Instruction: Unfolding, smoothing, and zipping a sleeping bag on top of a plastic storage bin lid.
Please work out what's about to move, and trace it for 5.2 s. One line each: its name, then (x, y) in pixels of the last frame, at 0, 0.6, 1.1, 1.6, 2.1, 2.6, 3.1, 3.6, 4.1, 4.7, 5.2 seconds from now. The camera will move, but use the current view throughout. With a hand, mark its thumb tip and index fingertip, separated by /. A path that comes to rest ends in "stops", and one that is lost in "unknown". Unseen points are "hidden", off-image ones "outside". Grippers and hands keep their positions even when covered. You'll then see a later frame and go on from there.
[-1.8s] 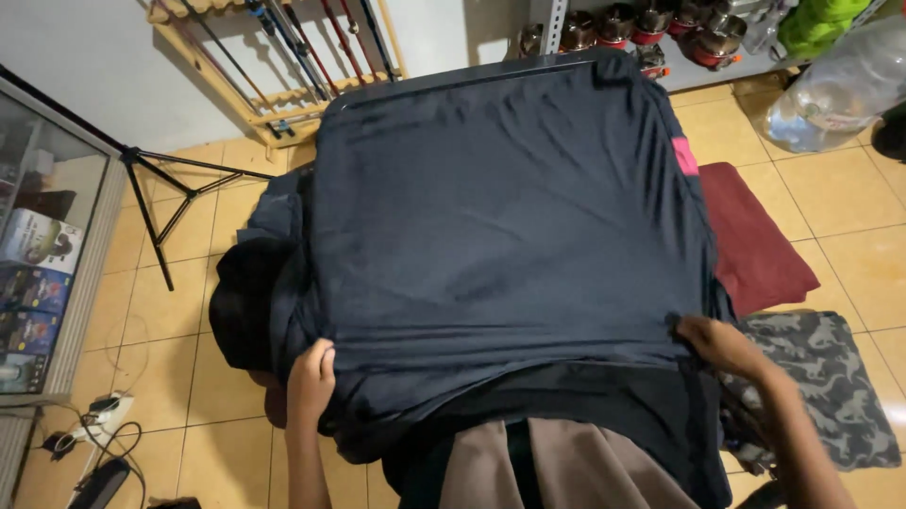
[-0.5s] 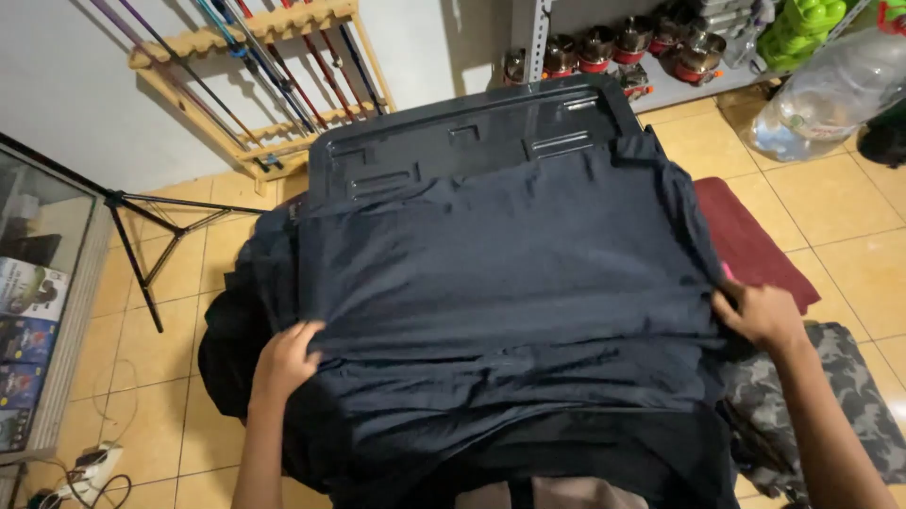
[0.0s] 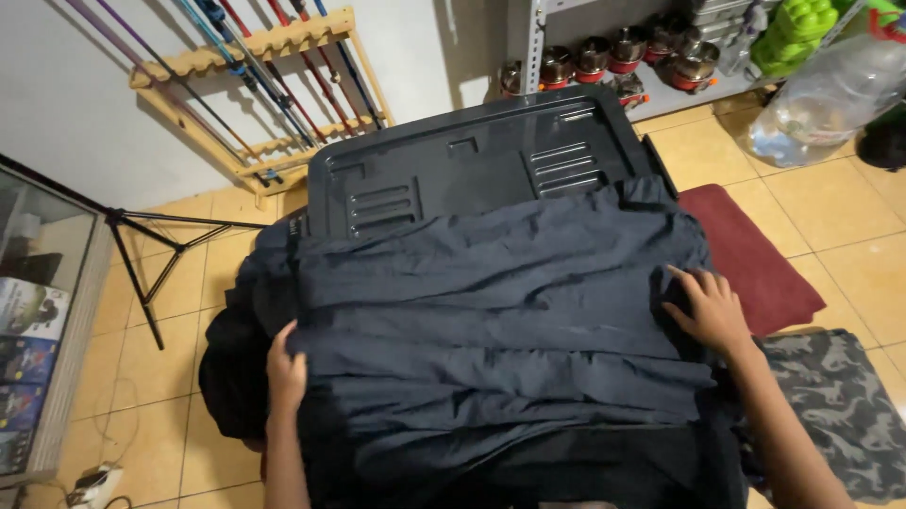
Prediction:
navy and black sleeping bag: (488, 346) (480, 375) (498, 410) (499, 422) (505, 453) (489, 467) (500, 254) (487, 347) (487, 339) (496, 335) (459, 263)
left hand: (302, 358)/(295, 325) (257, 353)/(259, 332) (268, 449)/(279, 433) (333, 374)/(337, 372) (341, 446)/(350, 429) (315, 496)/(314, 480) (244, 344)/(260, 310) (330, 384)/(330, 379) (398, 299)/(391, 272) (302, 353)/(295, 344) (140, 229)/(176, 238)
right hand: (667, 307)/(676, 270) (686, 271)/(701, 272) (715, 329)/(726, 315) (664, 331)/(672, 333) (703, 430)/(690, 391) (730, 500)/(720, 464) (750, 267)/(757, 244) (721, 338)/(712, 326) (577, 236)/(552, 196) (731, 169)/(731, 166) (694, 96)/(701, 79)

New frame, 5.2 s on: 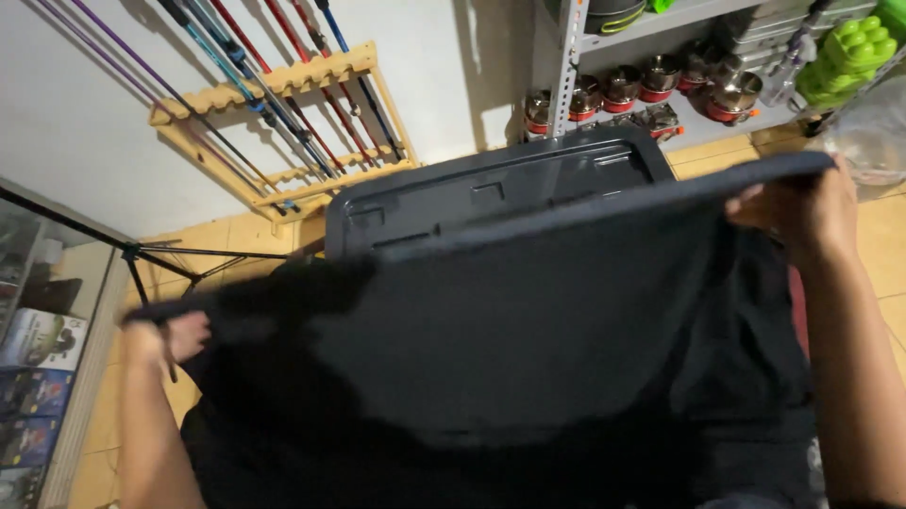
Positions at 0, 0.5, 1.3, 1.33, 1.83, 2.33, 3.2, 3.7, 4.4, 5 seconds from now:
navy and black sleeping bag: (495, 361) (487, 259) (496, 294) (495, 287) (506, 235) (510, 266) (522, 233) (489, 220) (500, 305) (493, 308)
left hand: (151, 303)/(188, 308) (267, 213)/(234, 159) (304, 247)/(304, 244) (300, 234)/(297, 228) (372, 265)/(375, 248) (330, 343)/(340, 314) (170, 255)/(156, 241) (149, 374)/(152, 348) (234, 462)/(240, 444) outside/(268, 490)
right hand: (778, 189)/(786, 169) (666, 121)/(688, 53) (707, 211)/(718, 194) (713, 183)/(724, 167) (603, 222)/(595, 204) (651, 396)/(659, 366) (884, 153)/(905, 134) (888, 245)/(859, 214) (797, 392)/(796, 373) (807, 431)/(800, 400)

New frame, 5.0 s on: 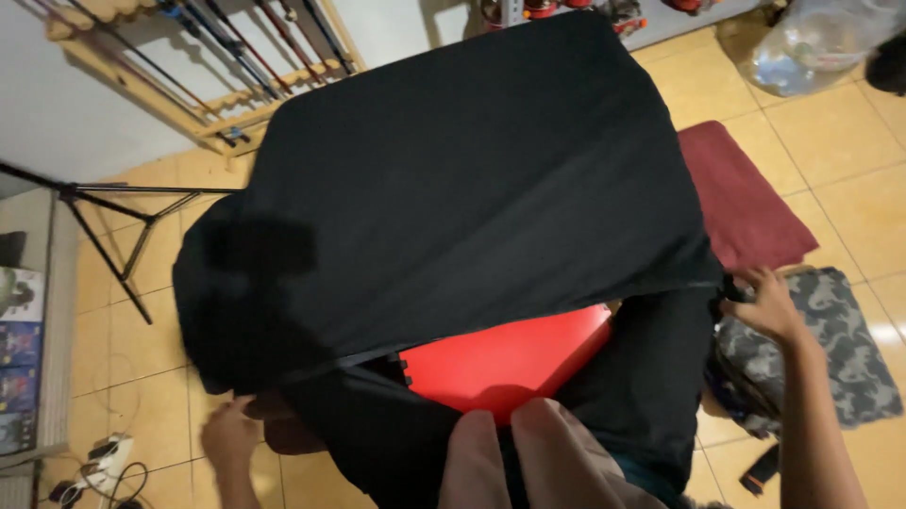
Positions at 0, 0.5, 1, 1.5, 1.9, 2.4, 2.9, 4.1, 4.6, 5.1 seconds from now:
navy and black sleeping bag: (446, 205) (438, 199) (455, 204) (457, 205) (454, 200) (455, 191) (460, 167) (456, 176) (460, 185) (456, 177)
left hand: (234, 416)/(248, 393) (305, 317)/(281, 326) (225, 352)/(228, 361) (290, 374)/(288, 353) (273, 313)/(271, 297) (308, 212)/(303, 194) (307, 169)/(307, 161) (275, 187)/(282, 179) (305, 209)/(285, 191) (274, 178)/(277, 174)
right hand: (733, 291)/(730, 266) (667, 237)/(709, 227) (717, 259)/(714, 251) (749, 267)/(741, 255) (668, 197)/(677, 191) (619, 132)/(623, 108) (599, 93)/(601, 96) (625, 128)/(624, 123) (630, 132)/(624, 125) (654, 144)/(665, 143)

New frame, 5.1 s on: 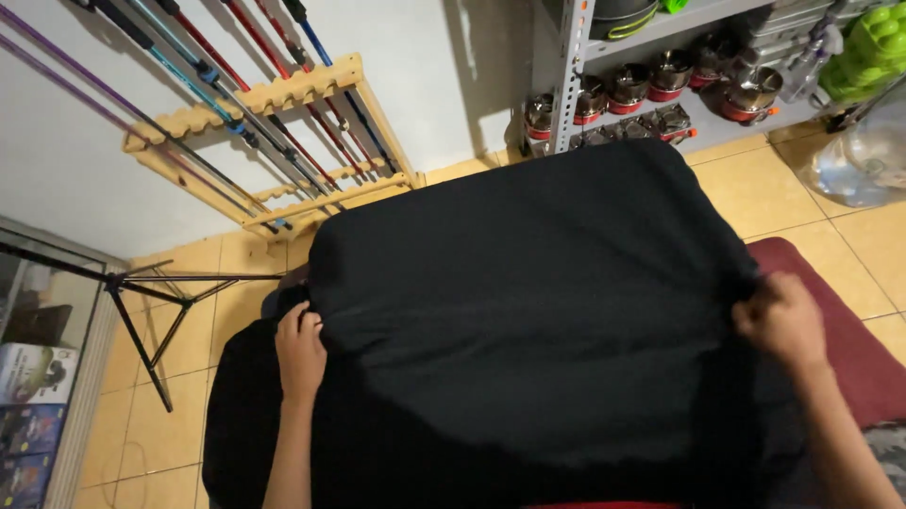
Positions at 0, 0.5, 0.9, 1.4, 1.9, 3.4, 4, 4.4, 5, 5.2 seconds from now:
navy and black sleeping bag: (510, 332) (511, 339) (517, 339) (503, 348) (509, 352) (507, 390) (515, 418) (502, 421) (511, 337) (505, 343)
left hand: (315, 326)/(319, 322) (349, 339)/(325, 323) (314, 331)/(316, 328) (341, 363)/(321, 339) (311, 379)/(312, 367) (352, 390)/(361, 325) outside/(293, 460) (244, 401)/(247, 389) (262, 477)/(260, 453) (285, 503)/(276, 477)
right hand: (737, 304)/(751, 303) (702, 291)/(713, 275) (745, 298)/(765, 298) (705, 321)/(728, 298) (744, 328)/(758, 321) (661, 325)/(625, 285) (741, 419)/(747, 400) (779, 282)/(759, 255) (809, 371)/(797, 345) (787, 425)/(781, 405)

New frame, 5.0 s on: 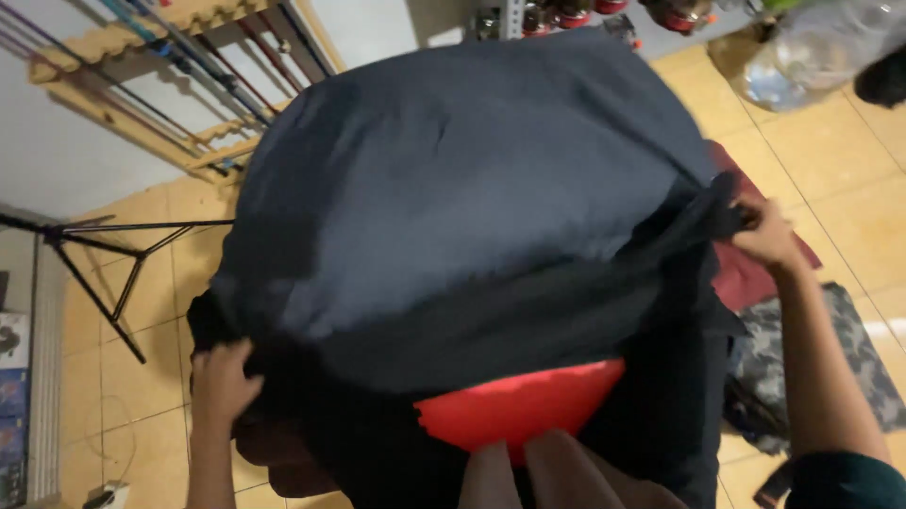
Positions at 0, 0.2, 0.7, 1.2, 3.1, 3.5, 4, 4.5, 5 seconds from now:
navy and black sleeping bag: (474, 226) (470, 234) (496, 264) (489, 252) (470, 110) (451, 190) (457, 179) (432, 84) (459, 229)
left hand: (251, 376)/(246, 355) (277, 399)/(265, 380) (145, 364)/(135, 359) (288, 424)/(279, 410) (39, 303)/(50, 281) (95, 389)/(103, 369) (99, 182)/(112, 172) outside/(16, 287) (194, 415)/(194, 413)
right hand: (729, 231)/(721, 211) (710, 277)/(706, 262) (844, 167)/(849, 153) (786, 325)/(759, 307) outside (886, 132)/outside outside/(804, 4) (889, 14)/outside (756, 228)/(761, 229)

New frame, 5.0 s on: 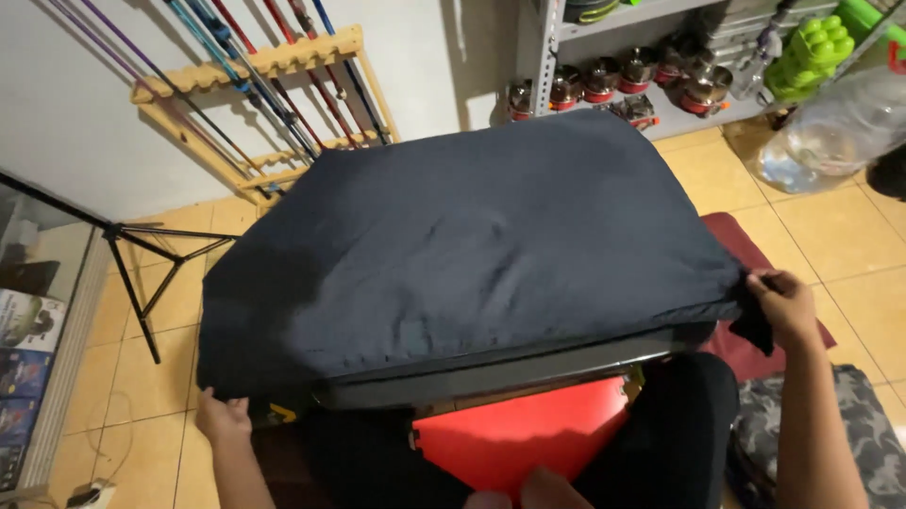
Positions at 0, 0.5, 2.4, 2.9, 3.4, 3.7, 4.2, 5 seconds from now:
navy and black sleeping bag: (474, 247) (476, 272) (428, 254) (451, 269) (462, 272) (452, 262) (503, 254) (535, 279)
left hand: (209, 390)/(208, 390) (225, 444)/(206, 434) (338, 301)/(340, 298) (391, 423)/(397, 437) (303, 317)/(275, 347) (273, 281)/(269, 271) (409, 364)/(394, 332) (315, 454)/(324, 427)
right hand: (748, 276)/(752, 277) (764, 346)/(767, 342) (493, 320)/(494, 292) (414, 349)/(413, 332) (398, 376)/(403, 368) (421, 347)/(414, 350) (532, 297)/(533, 278) (549, 369)/(558, 386)

